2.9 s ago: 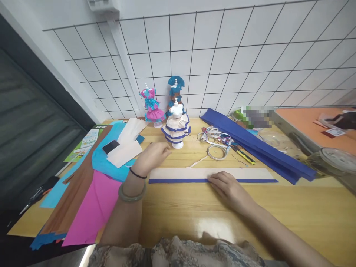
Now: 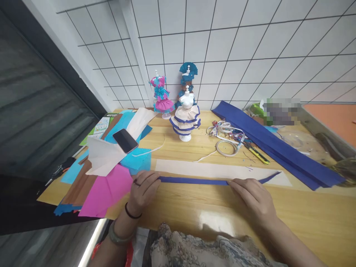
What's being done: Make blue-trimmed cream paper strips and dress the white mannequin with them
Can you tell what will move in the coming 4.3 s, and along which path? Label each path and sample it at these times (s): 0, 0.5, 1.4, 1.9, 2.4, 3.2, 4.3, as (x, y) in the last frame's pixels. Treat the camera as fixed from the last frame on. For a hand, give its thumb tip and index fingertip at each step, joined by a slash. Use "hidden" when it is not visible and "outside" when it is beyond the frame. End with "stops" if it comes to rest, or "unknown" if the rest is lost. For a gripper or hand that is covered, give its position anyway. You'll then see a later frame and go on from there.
narrow blue paper strip: (211, 182) (221, 180) (237, 179) (244, 177) (240, 178) (234, 189) (221, 191)
left hand: (156, 183)/(161, 183) (169, 180)/(178, 180) (192, 175)/(200, 176) (197, 168)/(205, 170) (202, 169)/(200, 172) (205, 166)/(196, 173) (170, 178)/(166, 181)
right hand: (240, 191)/(227, 183) (259, 187)/(256, 182) (285, 194)/(282, 189) (289, 192)/(286, 188) (245, 181)/(232, 168) (213, 174)/(208, 167) (204, 185)/(201, 181)

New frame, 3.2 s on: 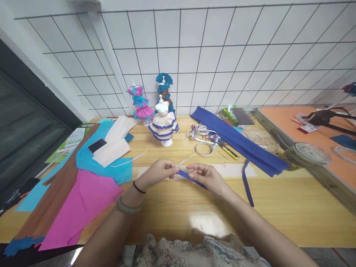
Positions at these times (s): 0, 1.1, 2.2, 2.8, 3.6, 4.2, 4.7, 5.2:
narrow blue paper strip: (205, 186) (199, 190) (204, 188) (204, 197) (207, 198) stops
roll of white double-sided tape: (204, 148) (204, 148) (204, 148) (204, 148) (205, 144) (209, 143) (217, 145) (232, 193)
left hand: (182, 169)/(175, 176) (150, 186)/(148, 190) (140, 181)/(134, 185) (142, 189)/(137, 191) (162, 176)/(161, 170) (198, 170)/(203, 174) (200, 181)/(201, 186) (181, 188)/(177, 198)
right hand: (189, 176)/(186, 169) (184, 187)/(182, 184) (226, 189)/(221, 188) (229, 175)/(229, 178) (202, 152)/(203, 154) (203, 148)/(204, 152) (209, 151)/(209, 152) (225, 204)/(222, 203)

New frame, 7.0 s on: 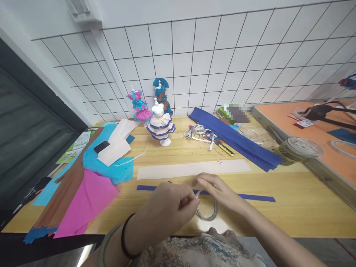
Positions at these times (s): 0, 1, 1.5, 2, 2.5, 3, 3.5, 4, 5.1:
roll of white double-sided tape: (206, 206) (181, 206) (167, 203) (177, 216) (185, 186) (184, 183) (184, 181) hidden hidden
left hand: (194, 201)/(187, 214) (145, 174)/(144, 183) (144, 182)/(141, 192) (127, 191)/(127, 199) (138, 179)/(136, 187) (137, 179)/(134, 184) (135, 178)/(131, 181) (137, 175)/(133, 175) (137, 177)/(137, 179)
right hand: (198, 183)/(196, 192) (181, 200)/(175, 191) (162, 196)/(162, 183) (163, 209)/(166, 208) (175, 179)/(177, 183) (173, 176)/(178, 179) (174, 175)/(179, 177) (168, 174)/(173, 177) (171, 177)/(169, 179)

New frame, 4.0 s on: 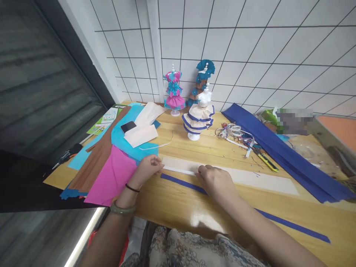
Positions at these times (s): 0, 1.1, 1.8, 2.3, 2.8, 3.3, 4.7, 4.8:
roll of white double-sided tape: hidden hidden hidden (210, 198) (213, 203) (217, 201) (215, 152) (215, 149)
left hand: (165, 165)/(160, 163) (163, 166)/(162, 168) (163, 163)/(160, 165) (160, 175)/(160, 174) (159, 183)/(162, 177) (156, 182)/(158, 173) (166, 156)/(163, 154) (168, 156)/(164, 153)
right hand: (200, 173)/(204, 177) (202, 177)/(198, 177) (206, 180)/(200, 179) (196, 186)/(189, 181) (200, 190)/(190, 181) (201, 193)/(197, 182) (214, 158)/(208, 149) (211, 157)/(206, 149)

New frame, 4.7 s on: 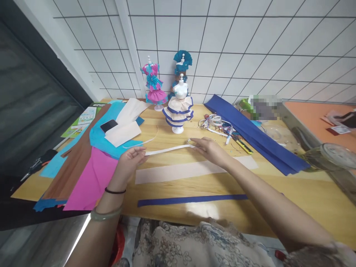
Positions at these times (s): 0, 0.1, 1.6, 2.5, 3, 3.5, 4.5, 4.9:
roll of white double-sided tape: (196, 142) (196, 140) (191, 140) (205, 181) (213, 181) (216, 182) hidden hidden
left hand: (147, 152)/(145, 150) (149, 151)/(146, 149) (152, 151)/(151, 146) (148, 165)/(148, 158) (149, 169)/(150, 163) (154, 165)/(155, 167) (138, 175)/(139, 180) (138, 175)/(138, 179)
right hand: (195, 148)/(190, 140) (193, 148)/(188, 141) (182, 144)/(182, 142) (204, 190)/(191, 184) (212, 194)/(200, 186) (213, 196)/(202, 187) (186, 170)/(192, 174) (184, 168)/(191, 171)

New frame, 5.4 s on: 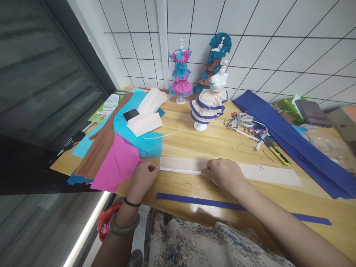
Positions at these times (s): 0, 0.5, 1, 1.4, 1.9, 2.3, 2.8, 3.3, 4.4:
roll of white double-sided tape: hidden (221, 181) (220, 180) (221, 182) (225, 183) (228, 183) (235, 187) (238, 187) (239, 191)
left hand: (157, 168)/(157, 172) (157, 168)/(157, 172) (156, 167)/(157, 171) (157, 168)/(156, 170) (171, 175)/(172, 169) (178, 181)/(174, 169) (176, 179)/(174, 169) (174, 179)/(173, 170) (172, 178)/(172, 169)
right hand: (207, 168)/(214, 172) (207, 167)/(213, 172) (207, 166)/(213, 172) (207, 169)/(213, 174) (207, 170)/(214, 175) (211, 169)/(215, 174) (219, 171)/(224, 176) (222, 172)/(228, 177) (223, 171)/(229, 177)

